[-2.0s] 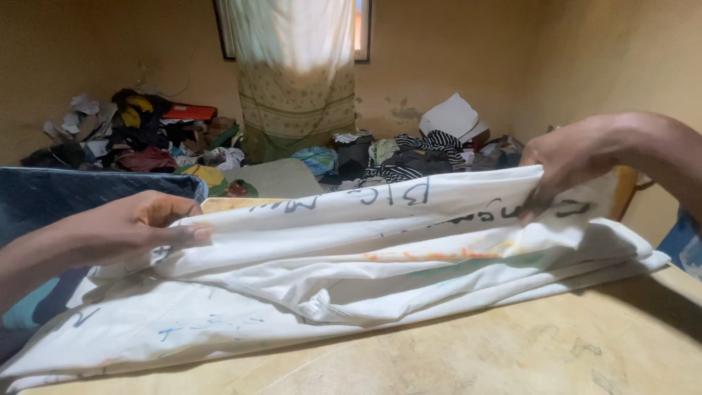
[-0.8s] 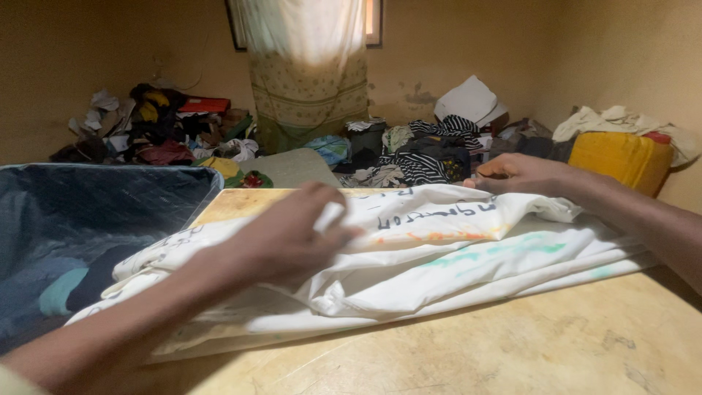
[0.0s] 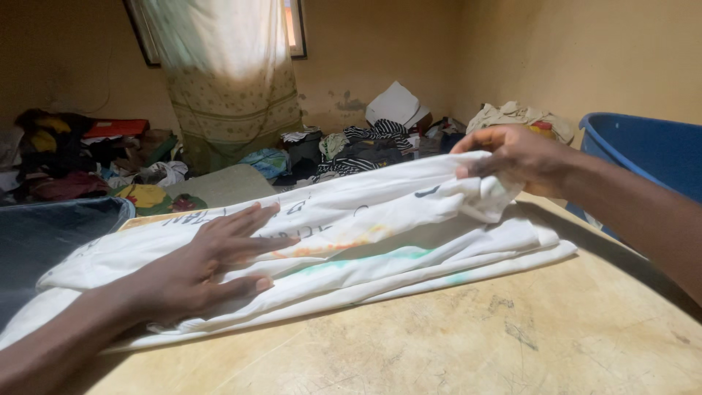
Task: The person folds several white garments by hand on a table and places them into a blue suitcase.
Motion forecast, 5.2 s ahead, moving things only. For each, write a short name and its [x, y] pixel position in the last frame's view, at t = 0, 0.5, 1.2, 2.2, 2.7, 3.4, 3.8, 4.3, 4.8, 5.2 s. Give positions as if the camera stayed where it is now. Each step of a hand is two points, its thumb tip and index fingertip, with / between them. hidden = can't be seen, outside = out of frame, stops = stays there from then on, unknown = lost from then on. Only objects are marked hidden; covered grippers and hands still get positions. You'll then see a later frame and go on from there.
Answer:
white shirt with marker writing: [313, 247] [309, 253] [309, 253] [304, 257] [307, 258] [301, 260] [296, 262] [286, 266] [294, 258] [275, 259]
left hand: [266, 283]/[287, 243] [267, 289]/[266, 281] [251, 300]/[247, 302] [260, 270]/[271, 218] [311, 275]/[302, 231] [289, 269]/[285, 229] [211, 283]/[229, 235] [207, 280]/[222, 227] [88, 279]/[73, 259] [6, 283]/[66, 311]
right hand: [464, 170]/[455, 159] [472, 176]/[496, 182] [482, 180]/[483, 178] [372, 222]/[390, 190] [446, 192]/[452, 173] [326, 191]/[335, 198] [221, 260]/[243, 233] [269, 241]/[304, 212] [131, 290]/[155, 264] [45, 319]/[69, 267]

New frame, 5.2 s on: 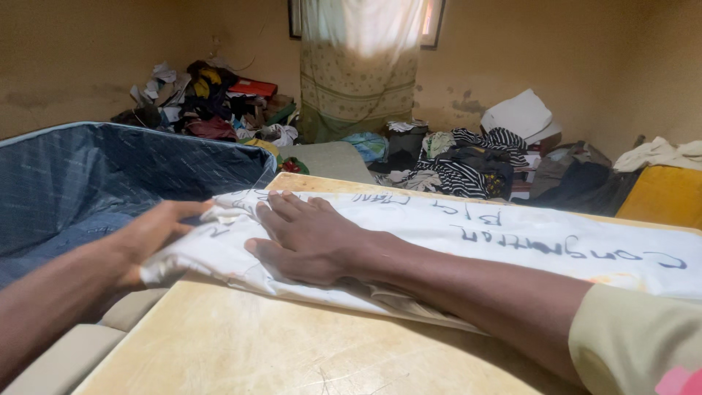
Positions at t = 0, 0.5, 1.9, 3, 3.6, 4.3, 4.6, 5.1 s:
white shirt with marker writing: [422, 252] [457, 256] [516, 263] [546, 278] [558, 288] [601, 286] [666, 300] [647, 296]
left hand: [223, 202]/[249, 237] [256, 149]/[300, 157] [365, 271]/[334, 176] [436, 237]/[430, 201] [454, 301]/[434, 215] [438, 215]/[415, 220] [562, 313]/[504, 188] [547, 276]/[536, 241]
right hand: [252, 242]/[262, 204] [301, 270]/[285, 243] [358, 258]/[336, 234] [448, 251]/[446, 228] [466, 290]/[447, 214] [471, 298]/[440, 222] [533, 275]/[496, 256] [554, 284]/[552, 272]

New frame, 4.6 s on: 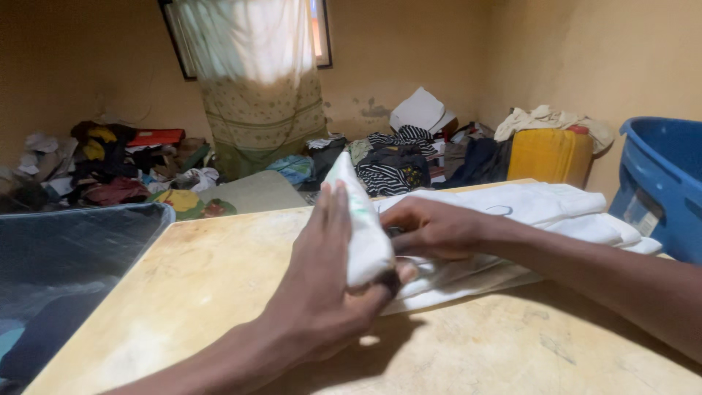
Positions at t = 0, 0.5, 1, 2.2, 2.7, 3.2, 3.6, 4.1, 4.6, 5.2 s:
white shirt with marker writing: [472, 241] [470, 242] [405, 241] [368, 231] [337, 267] [330, 266] [331, 267] [329, 268] [335, 266] [316, 252]
left hand: [397, 279]/[334, 185] [390, 250]/[395, 220] [351, 253]/[349, 231] [332, 243]/[334, 209] [347, 246]/[320, 253] [362, 334]/[363, 286] [340, 311]/[353, 270] [357, 256]/[360, 255] [375, 262]/[351, 252] [285, 210]/[324, 210]
right hand: [386, 252]/[360, 244] [400, 255]/[407, 243] [419, 269]/[370, 233] [408, 222]/[400, 210] [405, 225]/[402, 235] [427, 214]/[428, 217] [420, 223]/[419, 227] [408, 231]/[438, 251] [422, 200]/[435, 196] [390, 261]/[367, 253]

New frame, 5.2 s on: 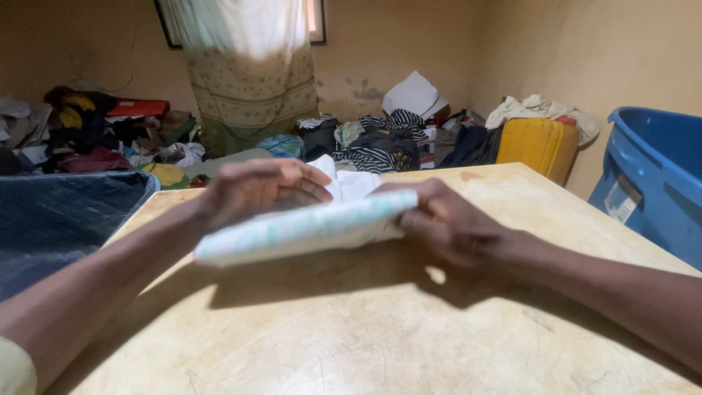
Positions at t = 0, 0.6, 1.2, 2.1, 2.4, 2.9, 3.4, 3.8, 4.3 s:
white shirt with marker writing: [318, 219] [354, 200] [273, 217] outside outside outside outside outside [0, 346]
left hand: [291, 174]/[327, 180] [319, 182]/[327, 192] [242, 181]/[211, 192] outside outside outside outside [25, 318]/outside [78, 293]/[46, 302]
right hand: [391, 230]/[368, 224] [401, 186]/[411, 160] [296, 191]/[292, 175] [55, 266]/[83, 262] [57, 265]/[77, 261] [50, 282]/[76, 269] [54, 275]/[83, 267] [53, 278]/[81, 266] [23, 242]/[46, 245]

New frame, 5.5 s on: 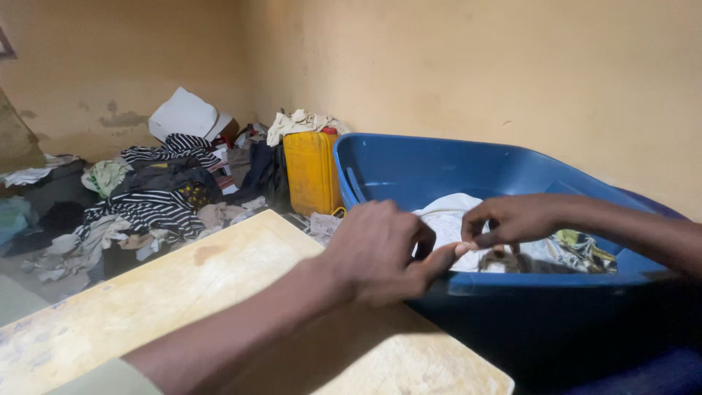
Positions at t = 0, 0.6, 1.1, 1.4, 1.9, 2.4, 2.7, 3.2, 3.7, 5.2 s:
white garment with blue-yellow print: [466, 233] [632, 280] [688, 200] [475, 236] [312, 224] [306, 221] [309, 221] [382, 224] [371, 235] [328, 231]
left hand: [449, 252]/[400, 274] [612, 246]/[598, 246] [683, 197]/[654, 174] [428, 204]/[448, 220] [260, 205]/[300, 215] [224, 198]/[256, 207] [330, 251]/[342, 230] [398, 303]/[422, 255] [304, 237]/[307, 211] [252, 200]/[282, 203]
right hand: [467, 249]/[472, 249] [614, 298]/[609, 289] [674, 223]/outside [498, 239]/[499, 222] [327, 263]/[328, 244] [406, 217]/[418, 165] [331, 243]/[319, 212] [359, 223]/[350, 204] [357, 263]/[345, 252] [406, 174]/[383, 186]

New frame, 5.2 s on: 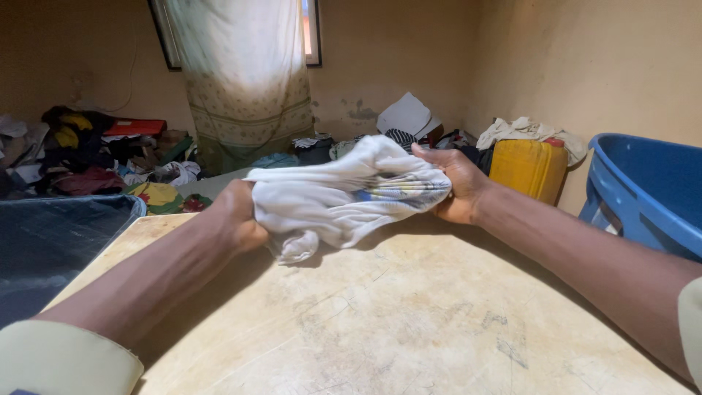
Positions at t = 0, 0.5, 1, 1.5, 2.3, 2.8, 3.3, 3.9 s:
white garment with blue-yellow print: [346, 200] [348, 219] [356, 226] [367, 220] [366, 232] [354, 196] [327, 182] [349, 215]
left hand: [276, 169]/[302, 175] [326, 189]/[329, 190] [374, 201]/[404, 187] [321, 173]/[358, 181] [345, 187]/[360, 204] [256, 195]/[252, 181] [307, 145]/[332, 153] [363, 234]/[368, 194]
right hand: [418, 144]/[396, 157] [422, 189]/[419, 162] [365, 228]/[348, 210] [388, 184]/[375, 173] [412, 159]/[375, 173] [473, 162]/[449, 156] [390, 183]/[373, 166] [405, 150]/[410, 160]

